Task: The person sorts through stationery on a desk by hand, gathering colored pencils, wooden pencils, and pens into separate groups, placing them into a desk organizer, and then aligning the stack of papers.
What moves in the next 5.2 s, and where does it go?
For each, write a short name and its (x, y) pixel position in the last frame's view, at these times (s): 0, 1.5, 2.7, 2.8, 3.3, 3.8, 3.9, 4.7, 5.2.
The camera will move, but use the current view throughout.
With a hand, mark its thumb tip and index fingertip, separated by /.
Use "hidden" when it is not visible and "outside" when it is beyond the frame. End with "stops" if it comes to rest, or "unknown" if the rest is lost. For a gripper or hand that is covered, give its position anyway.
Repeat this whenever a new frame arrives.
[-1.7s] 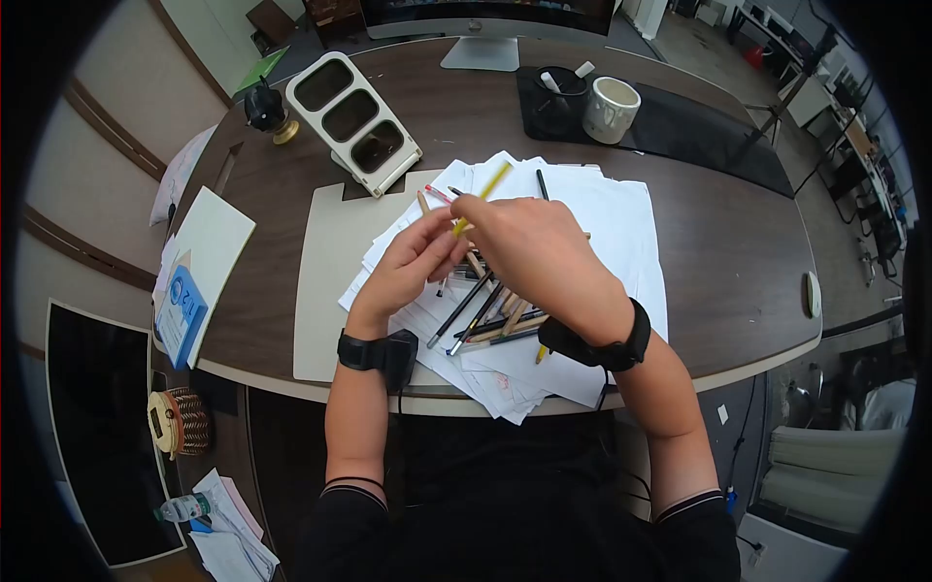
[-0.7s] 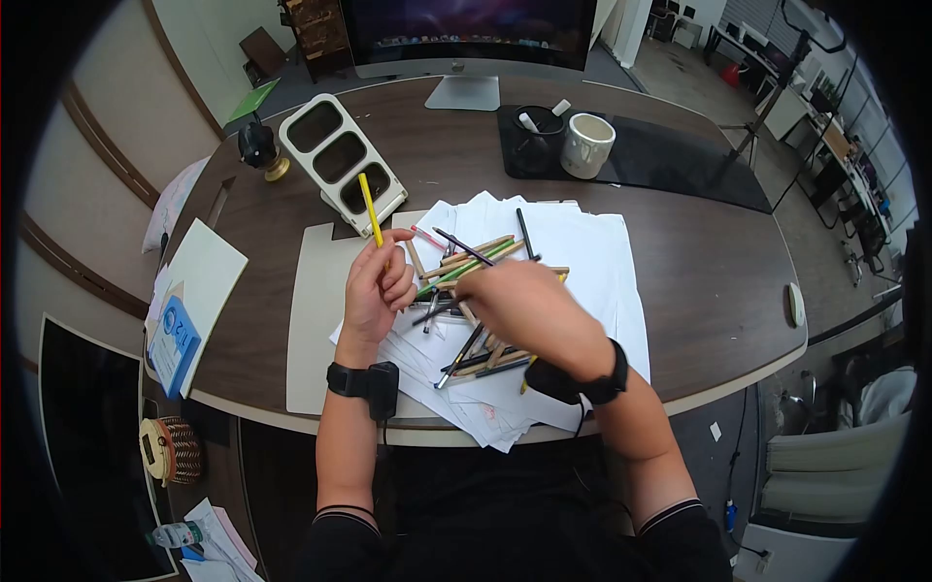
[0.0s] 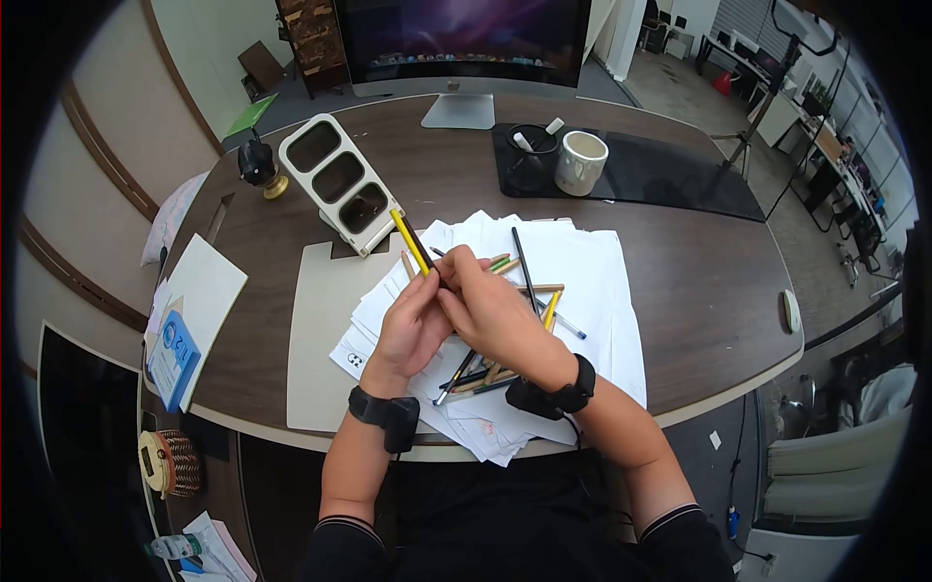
yellow pencil: (417, 252) (370, 278) (425, 293) (426, 292) (438, 299) (440, 305) (440, 306) (406, 288) (413, 289)
black pencil: (427, 258) (372, 271) (430, 287) (432, 286) (444, 293) (446, 303) (445, 304) (410, 287) (417, 286)
dark purple pencil: (476, 278) (476, 278) (466, 294) (464, 288) (455, 291) (451, 302) (450, 303) (418, 282) (423, 284)
black pencil: (526, 274) (526, 274) hidden hidden hidden hidden hidden (528, 279) (497, 271)
left hand: (430, 268)/(463, 254) (363, 256)/(383, 254) (429, 277)/(460, 276) (432, 278)/(464, 277) (449, 289)/(471, 294) (451, 296)/(480, 308) (450, 297)/(474, 314) (417, 269)/(440, 267) (425, 269)/(453, 263)
right hand: (446, 295)/(449, 269) (468, 311)/(468, 302) (460, 273)/(451, 238) (459, 271)/(456, 221) (452, 275)/(449, 218) (449, 280)/(438, 228) (447, 283)/(435, 233) (524, 256)/(535, 244) (498, 268)/(491, 221)

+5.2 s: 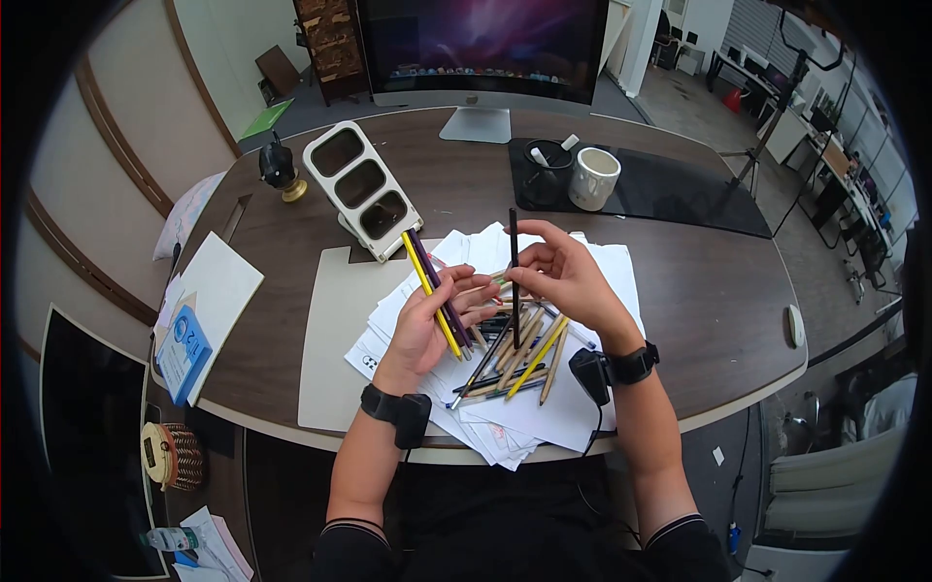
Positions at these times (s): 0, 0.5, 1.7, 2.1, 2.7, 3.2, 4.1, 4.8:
yellow pencil: (433, 294) (453, 304) (379, 292) (369, 291) (396, 292) (408, 292) stops
black pencil: (438, 291) (459, 300) (385, 289) (376, 288) (402, 289) (415, 292) stops
dark purple pencil: (443, 290) (464, 300) (389, 286) (381, 288) (408, 288) (421, 292) stops
black pencil: (514, 279) (489, 286) (398, 285) (388, 289) (417, 288) (429, 295) stops
green pencil: hidden hidden (467, 300) (472, 295) (487, 256) (423, 274) (427, 280) (435, 286)
left hand: (445, 275)/(472, 270) (472, 296)/(497, 289) (382, 260)/(398, 254) (372, 261)/(384, 252) (401, 263)/(417, 256) (410, 267)/(440, 252) (418, 267)/(434, 263) (433, 271)/(446, 264)
right hand: (515, 276)/(510, 231) (493, 290)/(485, 215) (488, 299)/(480, 295) (457, 314)/(448, 307) (485, 265)/(479, 248) (462, 325)/(455, 308) (460, 369)/(441, 338) (464, 364)/(445, 338)

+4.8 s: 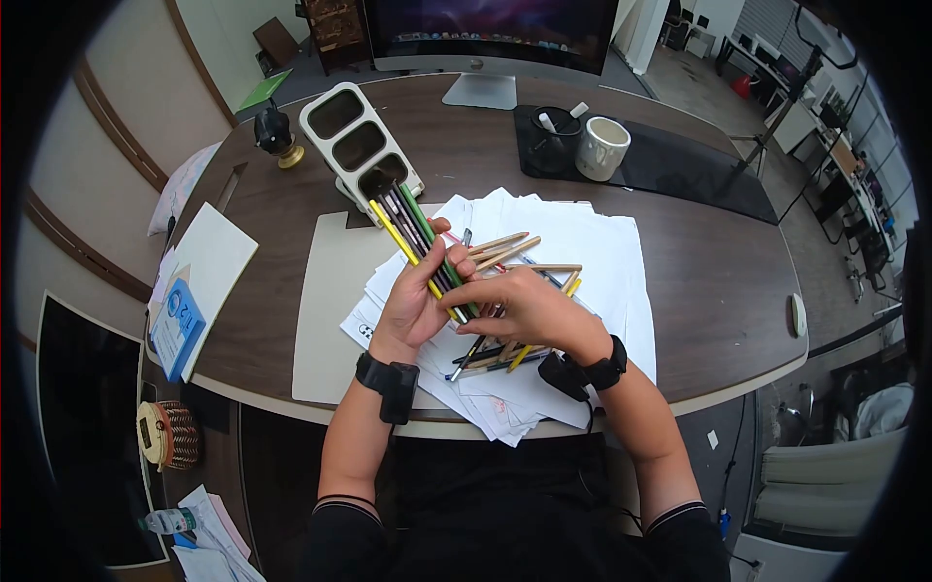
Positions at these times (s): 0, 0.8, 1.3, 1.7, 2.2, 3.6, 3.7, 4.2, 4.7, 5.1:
yellow pencil: (414, 262) (406, 251) (410, 255) (445, 264) (458, 269) (385, 260) (360, 256) (361, 259) (369, 253) (372, 254)
green pencil: (437, 250) (422, 247) (428, 252) (463, 266) (476, 267) (395, 250) (375, 247) (374, 248) (384, 246) (387, 246)
black pencil: hidden (485, 333) (498, 304) (493, 271) (485, 267) hidden hidden hidden hidden hidden
left hand: (435, 235)/(449, 228) (422, 229)/(437, 251) (427, 225)/(435, 267) (473, 248)/(499, 263) (504, 289)/(500, 293) (443, 256)/(431, 288) (395, 233)/(384, 277) (375, 221)/(371, 263) (387, 222)/(383, 262) (393, 222)/(386, 261)
right hand: (467, 334)/(447, 306) (498, 297)/(501, 294) (497, 283)/(501, 282) (492, 255)/(491, 196) (477, 278)/(465, 234) (492, 258)/(495, 228) (530, 231)/(532, 224) (547, 250)/(548, 250) (556, 257)/(555, 258) (570, 274)/(569, 274)

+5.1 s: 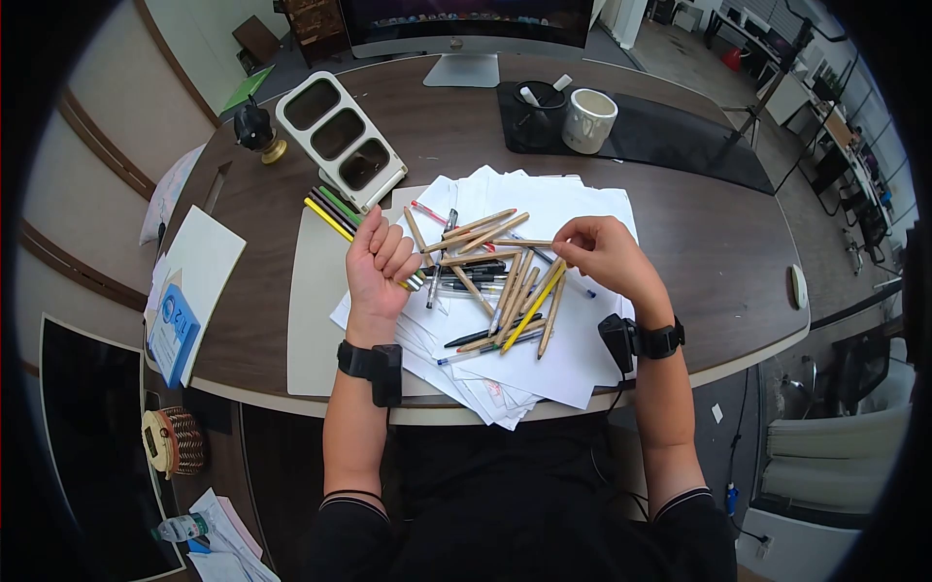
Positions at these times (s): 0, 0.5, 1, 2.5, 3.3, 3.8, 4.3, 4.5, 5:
yellow pencil: (354, 242) (366, 242) (374, 238) (450, 259) (464, 262) (417, 247) (369, 201) (334, 135) (333, 111)
green pencil: (368, 233) (377, 233) (390, 232) hidden hidden hidden hidden hidden hidden
yellow pencil: (534, 308) (533, 313) (549, 311) (458, 260) (470, 262) (431, 239) (390, 189) (350, 121) hidden
left hand: (373, 208)/(368, 248) (388, 210)/(379, 251) (399, 211)/(391, 249) (498, 297)/(492, 281) (499, 319)/(501, 292) (475, 288)/(463, 306) (412, 185)/(391, 227) (367, 114)/(346, 150) (330, 85)/(331, 106)
right hand: (559, 249)/(559, 250) (564, 264)/(566, 265) (568, 244)/(568, 250) (445, 284)/(441, 233) (426, 275)/(456, 271) (469, 279)/(469, 239) (554, 208)/(550, 216) (553, 209)/(549, 216) (544, 213)/(541, 219)

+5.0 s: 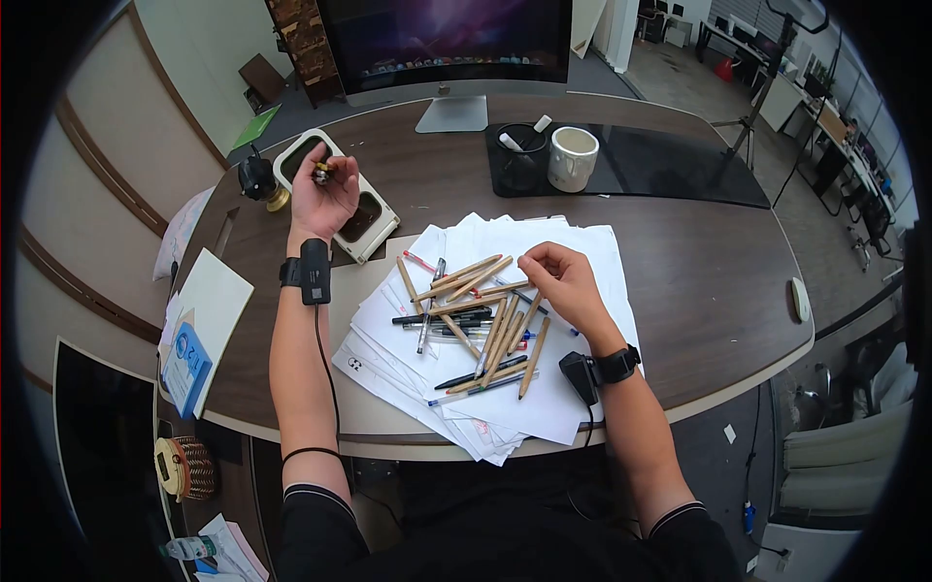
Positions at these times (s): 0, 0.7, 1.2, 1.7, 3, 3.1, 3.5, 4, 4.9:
wooden pencil: (409, 285) (409, 285) (409, 287) (380, 271) (399, 254) (409, 259) (467, 288) (485, 314) (389, 274)
wooden pencil: (499, 338) (499, 338) (499, 338) (499, 338) (499, 338) (499, 338) (498, 336) (494, 316) (398, 271)
left hand: (318, 146)/(319, 167) (386, 233)/(393, 252) (403, 267)/(406, 278) (373, 263)/(387, 268) (405, 258)/(428, 262) (411, 261)/(436, 267) (472, 289)/(495, 299) (495, 318)/(511, 329) (404, 272)/(426, 260)
right hand: (521, 261)/(520, 265) (521, 263)/(521, 268) (523, 267)/(522, 271) (521, 267)/(522, 271) (534, 283)/(538, 284) (535, 286)/(542, 291) (510, 288)/(512, 280) (493, 303)/(486, 270) (537, 275)/(537, 273)

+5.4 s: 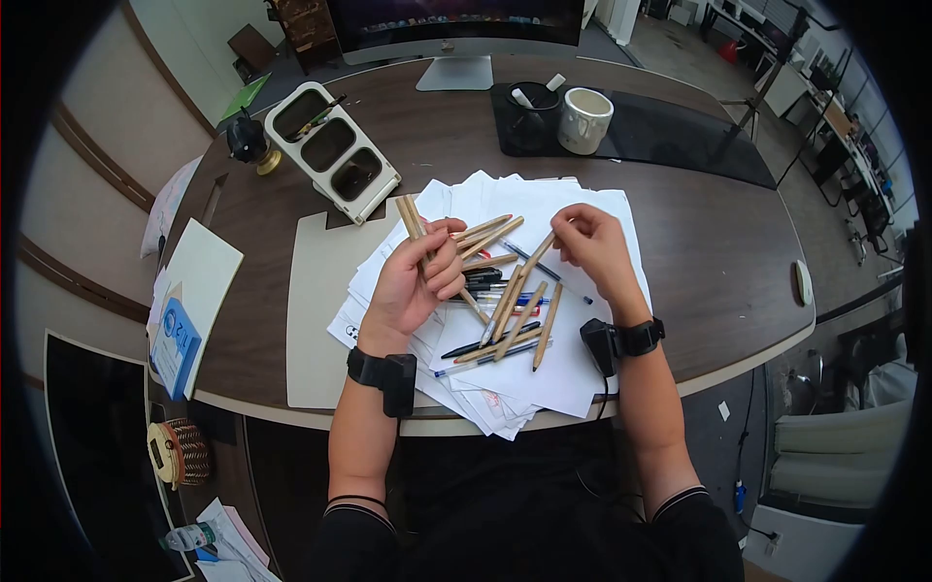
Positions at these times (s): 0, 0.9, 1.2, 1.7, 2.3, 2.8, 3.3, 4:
wooden pencil: (414, 237) (479, 271) (400, 234) (359, 237) (397, 246) (425, 258) stops
wooden pencil: (422, 234) (487, 272) (408, 230) (367, 232) (404, 242) (434, 255) stops
wooden pencil: (536, 256) (496, 272) (415, 227) (373, 228) (410, 235) (443, 252) (442, 259) (441, 262)
wooden pencil: (478, 230) (478, 230) (478, 230) (483, 216) (492, 195) (457, 248) (449, 255) (447, 259)
left hand: (435, 231)/(461, 231) (503, 276)/(523, 279) (418, 223)/(445, 220) (371, 218)/(389, 199) (407, 213)/(436, 215) (447, 234)/(473, 233) (451, 249)/(463, 249) (449, 240)/(459, 256)
right hand: (556, 221)/(552, 223) (497, 263)/(495, 226) (502, 243)/(500, 224) (469, 237)/(460, 232) (488, 185)/(485, 177) (454, 224)/(447, 191) (444, 228)/(429, 194) (436, 213)/(420, 212)

